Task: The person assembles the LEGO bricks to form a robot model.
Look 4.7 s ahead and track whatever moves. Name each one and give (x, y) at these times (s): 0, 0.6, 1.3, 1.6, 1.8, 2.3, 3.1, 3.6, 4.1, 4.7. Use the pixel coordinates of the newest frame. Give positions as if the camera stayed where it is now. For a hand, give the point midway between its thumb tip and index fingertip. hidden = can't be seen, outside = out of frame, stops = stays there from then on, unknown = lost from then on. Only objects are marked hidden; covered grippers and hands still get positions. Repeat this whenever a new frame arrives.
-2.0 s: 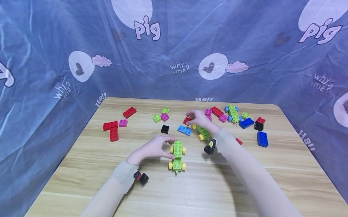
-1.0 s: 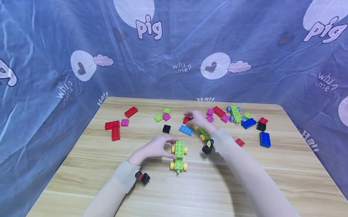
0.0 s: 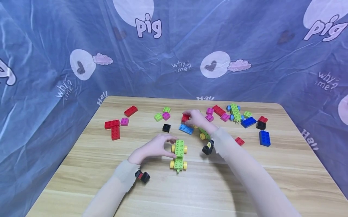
small red square brick: (185, 118) (183, 119) (182, 128) (182, 132) (182, 134) (181, 139) stops
right hand: (187, 118) (185, 120) (184, 128) (183, 132) (183, 135) (183, 140) stops

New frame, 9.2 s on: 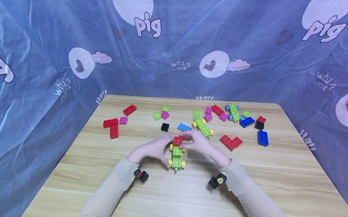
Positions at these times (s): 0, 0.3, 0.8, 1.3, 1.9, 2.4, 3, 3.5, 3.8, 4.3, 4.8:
green yellow-wheeled car base with green brick: (177, 156) (177, 156) (172, 153) (160, 147) (150, 142) stops
small red square brick: (178, 140) (178, 140) (174, 138) (162, 133) (152, 128) stops
left hand: (178, 154) (178, 154) (172, 150) (160, 146) (149, 141) stops
right hand: (182, 142) (182, 142) (177, 139) (164, 134) (154, 129) (153, 129) (156, 128) (166, 128) (176, 127) (195, 126) (204, 126)

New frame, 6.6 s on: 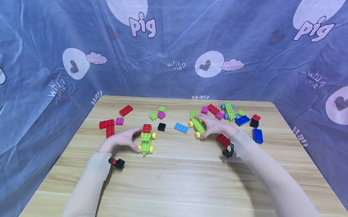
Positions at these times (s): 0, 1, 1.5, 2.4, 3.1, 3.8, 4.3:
green yellow-wheeled car base: (198, 126) (199, 128) (199, 132) (192, 144) (190, 147) stops
left hand: (144, 140) (149, 118) (172, 121) (189, 137) (189, 144) (190, 147) (190, 147)
right hand: (202, 127) (203, 129) (202, 132) (193, 146) stops

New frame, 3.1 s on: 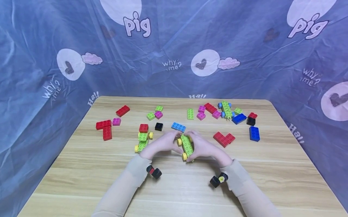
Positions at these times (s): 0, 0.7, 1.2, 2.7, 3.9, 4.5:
right hand: (188, 148) (188, 147) (190, 147) (198, 131) (205, 114) (205, 115)

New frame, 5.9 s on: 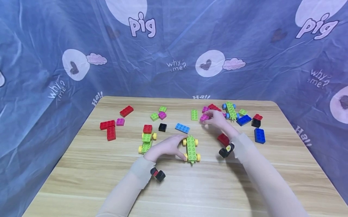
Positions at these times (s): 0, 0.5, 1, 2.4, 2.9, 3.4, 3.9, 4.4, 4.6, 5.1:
small pink square brick: (204, 118) (202, 119) (198, 126) (192, 141) stops
right hand: (207, 118) (205, 119) (202, 127) (195, 142) stops

